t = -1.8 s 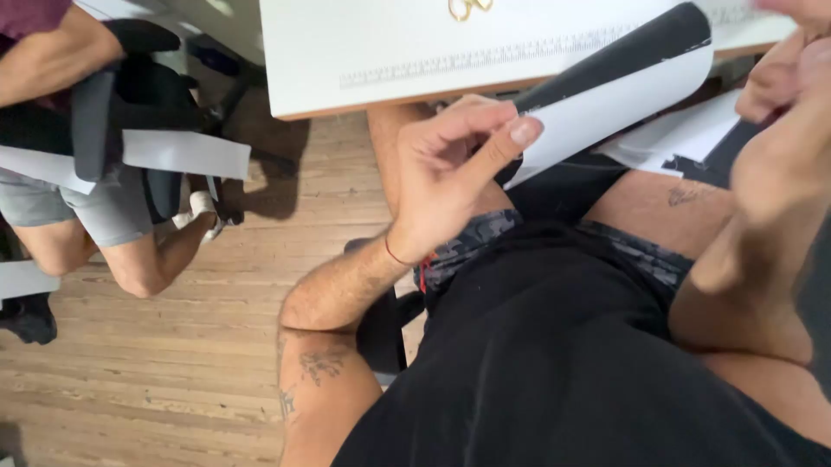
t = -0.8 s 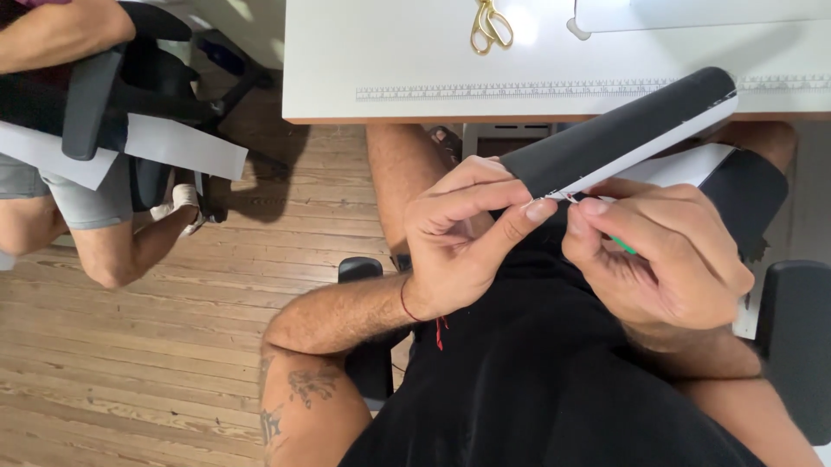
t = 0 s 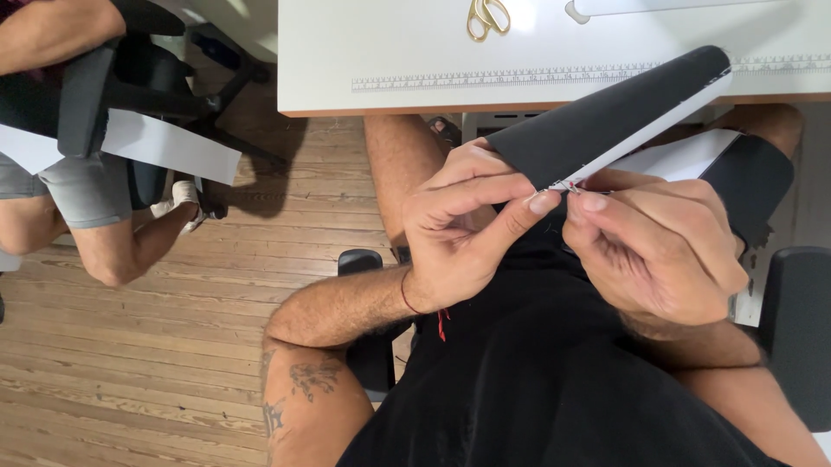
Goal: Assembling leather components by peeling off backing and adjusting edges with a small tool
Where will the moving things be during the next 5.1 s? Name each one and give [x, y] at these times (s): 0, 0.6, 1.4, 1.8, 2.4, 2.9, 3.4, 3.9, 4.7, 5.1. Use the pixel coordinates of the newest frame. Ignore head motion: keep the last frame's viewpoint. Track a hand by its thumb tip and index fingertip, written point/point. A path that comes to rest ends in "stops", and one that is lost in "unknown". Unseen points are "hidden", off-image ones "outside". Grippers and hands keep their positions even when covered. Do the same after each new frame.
black and white stitched leather piece: [613, 119] [612, 117] [577, 95] [564, 95] [578, 105] [566, 119] [568, 248] [542, 242] [544, 242] [547, 253]
green-handled seam ripper: [579, 192] [571, 187] [594, 170] [604, 162] [644, 179] [657, 158] [588, 103] [583, 130] [613, 166] [602, 178]
left hand: [548, 200]/[537, 191] [551, 200]/[541, 189] [559, 178]/[555, 174] [552, 171]/[550, 175] [559, 177]/[555, 178] [533, 150]/[533, 150] [554, 189]/[559, 187] [541, 204]/[530, 191] [539, 210]/[531, 211] [540, 222]/[531, 215]
right hand: [573, 181]/[591, 196] [569, 181]/[584, 189] [581, 134]/[584, 152] [579, 152]/[587, 161] [571, 149]/[575, 157] [597, 127]/[606, 129] [587, 157]/[542, 142] [534, 175]/[544, 179] [655, 158]/[615, 151] [643, 174]/[612, 161]

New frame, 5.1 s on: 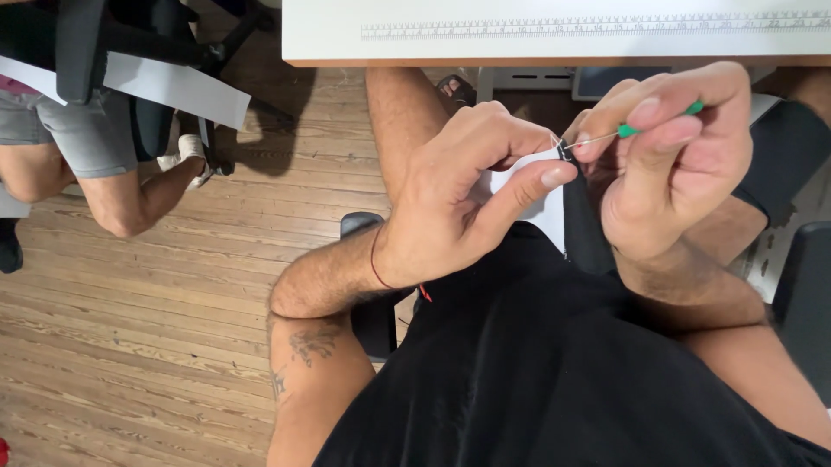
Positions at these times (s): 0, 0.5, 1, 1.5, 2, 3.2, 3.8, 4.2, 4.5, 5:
black and white stitched leather piece: [561, 210] [554, 216] [556, 218] [563, 216] [559, 226] [554, 153] [554, 151] [573, 170] [559, 193] [554, 190]
green-handled seam ripper: [631, 128] [624, 130] [599, 126] [621, 126] [630, 134] [651, 147] [638, 131] [724, 105] [671, 141] [640, 122]
left hand: [557, 174]/[547, 168] [559, 179]/[555, 166] [559, 188]/[563, 170] [569, 185]/[561, 165] [570, 193]/[562, 173] [568, 152]/[557, 145] [570, 154]/[560, 141] [582, 158]/[573, 143] [582, 154]/[592, 129] [580, 128]/[589, 121]
right hand: [680, 122]/[644, 110] [672, 117]/[633, 114] [638, 88]/[598, 117] [677, 101]/[626, 113] [691, 113]/[635, 119] [589, 125]/[592, 140] [589, 126]/[594, 137] [639, 101]/[641, 103] [592, 127]/[605, 125] [603, 118]/[610, 120]

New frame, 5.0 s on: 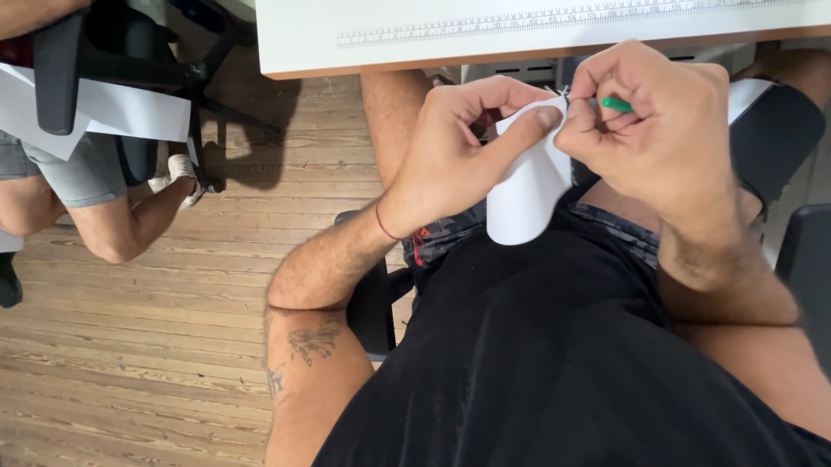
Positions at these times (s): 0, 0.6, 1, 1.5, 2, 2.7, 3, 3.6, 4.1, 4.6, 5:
black and white stitched leather piece: [535, 179] [557, 110] [544, 86] [524, 75] [543, 116] [550, 107] [559, 116] [548, 107] [544, 112] [515, 106] [508, 118]
green-handled seam ripper: [615, 104] [632, 141] [646, 120] [594, 151] [623, 134] [657, 116] [629, 122] [649, 114] [686, 85] [633, 105] [673, 107]
left hand: [553, 114]/[562, 107] [506, 62]/[521, 52] [516, 59]/outside [561, 121]/[557, 104] [534, 92]/[534, 67] [472, 41]/[473, 29] [561, 91]/[563, 81] [476, 41]/[475, 46] [546, 130]/[550, 65] [489, 37]/outside [499, 85]/[525, 36]
right hand: [578, 103]/[586, 104] [599, 161]/[609, 164] [577, 99]/[617, 142] [558, 132]/[612, 159] [566, 122]/[622, 151] [596, 97]/[662, 139] [572, 93]/[626, 142] [597, 87]/[631, 135] [619, 80]/[606, 59] [577, 104]/[558, 83] [601, 94]/[671, 143]

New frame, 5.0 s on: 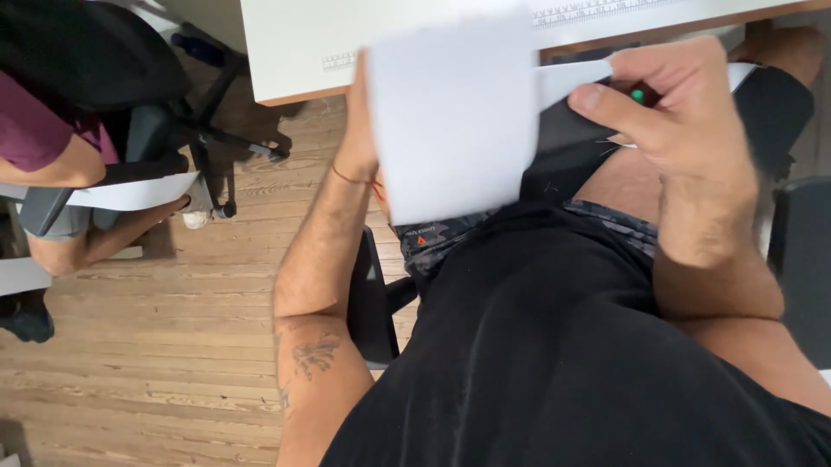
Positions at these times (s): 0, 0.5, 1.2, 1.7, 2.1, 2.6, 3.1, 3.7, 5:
black and white stitched leather piece: [478, 122] [505, 111] [571, 101] [577, 66] [562, 78] [564, 92] [547, 74] [560, 77] [536, 56]
green-handled seam ripper: [636, 96] [635, 116] [694, 87] [706, 40] [690, 40] [672, 40] [789, 31] [597, 81] [600, 108]
left hand: [464, 92]/[483, 44] [368, 2]/[369, 90] [470, 101]/[470, 128] [528, 149]/[528, 145] [504, 89]/[482, 34] [504, 111]/[526, 94] [502, 112]/[513, 76] [510, 128]/[516, 87] [516, 123]/[520, 83]
right hand: [566, 91]/[639, 131] [568, 117]/[586, 124] [626, 64]/[653, 107] [638, 11]/[668, 67] [620, 7]/[652, 92] [618, 4]/[618, 47] [764, 36]/outside [587, 108]/[604, 79] [534, 84]/[536, 70]

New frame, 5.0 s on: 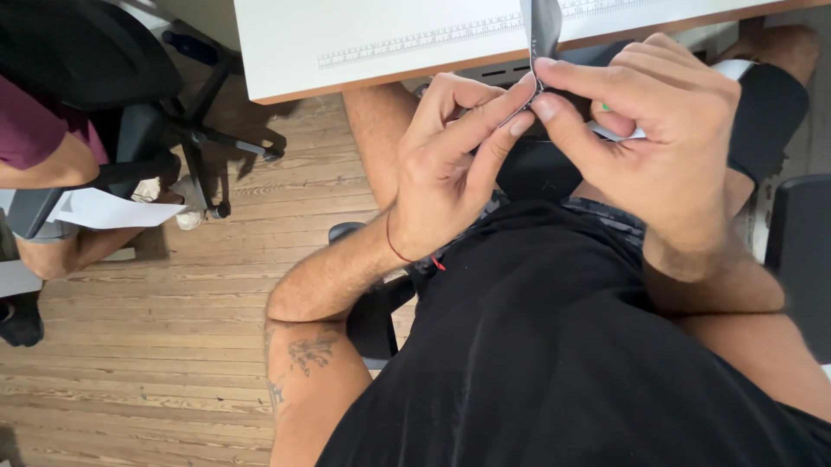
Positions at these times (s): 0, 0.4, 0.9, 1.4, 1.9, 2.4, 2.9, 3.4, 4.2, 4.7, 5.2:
black and white stitched leather piece: [540, 54] [565, 70] [551, 90] [547, 67] [564, 70] [579, 80] [560, 87] [566, 100] [533, 97] [518, 85] [541, 97]
green-handled seam ripper: [604, 106] [612, 89] [622, 80] [627, 101] [603, 104] [621, 117] [600, 104] [672, 52] hidden hidden hidden
left hand: [519, 122]/[524, 81] [528, 120]/[536, 84] [518, 100]/[526, 98] [511, 98]/[516, 61] [528, 117]/[533, 79] [524, 112]/[531, 76] [532, 119]/[538, 86] [509, 92]/[520, 93] [536, 104]/[526, 90] [521, 97]/[528, 84] [497, 67]/[490, 62]
right hand: [537, 82]/[540, 68] [567, 56]/[566, 78] [565, 64]/[570, 78] [550, 73]/[561, 77] [549, 71]/[563, 87] [552, 80]/[568, 78] [567, 69]/[567, 81] [604, 96]/[601, 50] [559, 81]/[548, 92] [535, 80]/[519, 85] [579, 52]/[621, 112]

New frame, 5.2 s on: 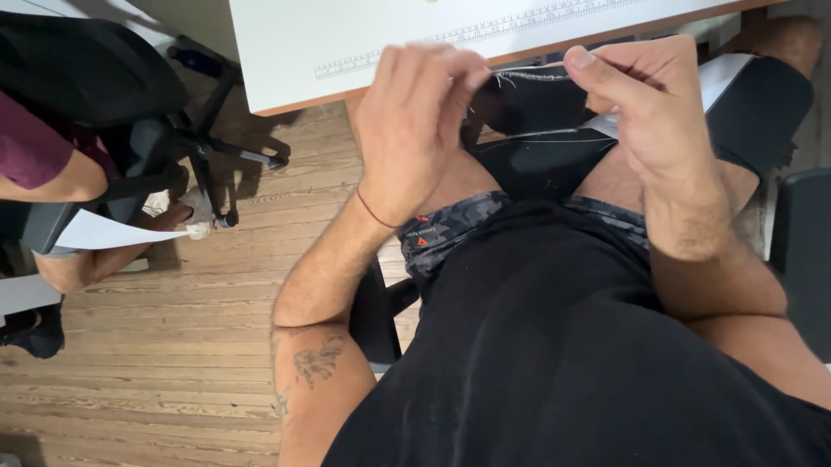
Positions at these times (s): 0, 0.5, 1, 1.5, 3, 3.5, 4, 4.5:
black and white stitched leather piece: [530, 99] [533, 111] [531, 100] [505, 94] [507, 97] [524, 98] [557, 93] [571, 84]
green-handled seam ripper: hidden [587, 97] [613, 82] [567, 121] [597, 112] [626, 40] [577, 78] [573, 97]
left hand: [484, 71]/[477, 66] [515, 87]/[508, 88] [491, 76]/[482, 64] [505, 93]/[502, 101] [500, 94]/[506, 83] [498, 75]/[502, 85] [536, 95]/[544, 85] [544, 103]/[547, 97]
right hand: [567, 52]/[612, 110] [535, 83]/[531, 98] [566, 61]/[586, 119] [522, 95]/[518, 112] [529, 70]/[548, 79] [606, 40]/outside [560, 72]/[578, 78] [559, 98]/[578, 105]

